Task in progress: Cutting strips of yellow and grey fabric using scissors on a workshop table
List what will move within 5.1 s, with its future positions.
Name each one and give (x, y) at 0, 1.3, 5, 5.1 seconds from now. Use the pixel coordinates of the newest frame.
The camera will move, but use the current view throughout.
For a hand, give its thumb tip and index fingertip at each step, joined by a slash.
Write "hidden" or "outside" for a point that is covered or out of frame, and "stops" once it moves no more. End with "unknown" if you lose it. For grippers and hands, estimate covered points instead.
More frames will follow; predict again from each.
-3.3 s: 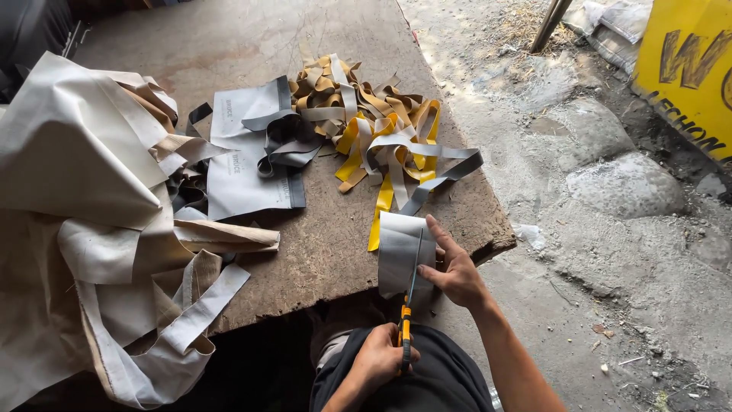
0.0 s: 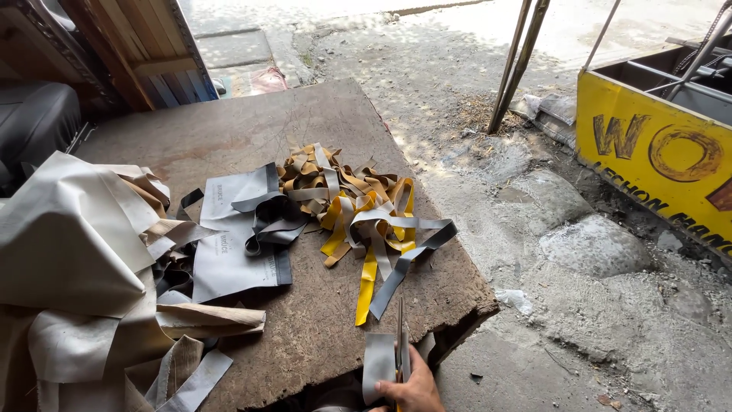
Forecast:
wide grey fabric strip: (382, 364) (376, 218) (377, 292) (376, 291)
right hand: (375, 385)/(389, 349) (381, 198)/(377, 186) (382, 320)/(377, 291) (382, 318)/(378, 291)

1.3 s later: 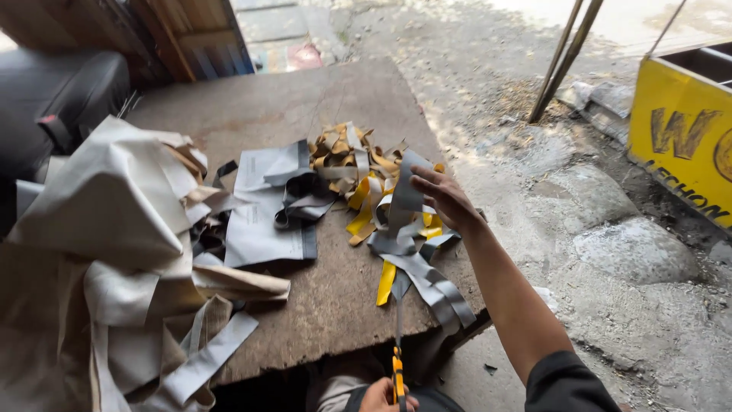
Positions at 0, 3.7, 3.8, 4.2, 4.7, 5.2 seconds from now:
wide grey fabric strip: (406, 200) (400, 274) (399, 274) (395, 282) (401, 274) (395, 282)
right hand: (414, 180)/(409, 168) (403, 302)/(401, 274) (404, 301)/(401, 273) (402, 317)/(407, 272) (408, 296)/(408, 267) (403, 309)/(402, 274)

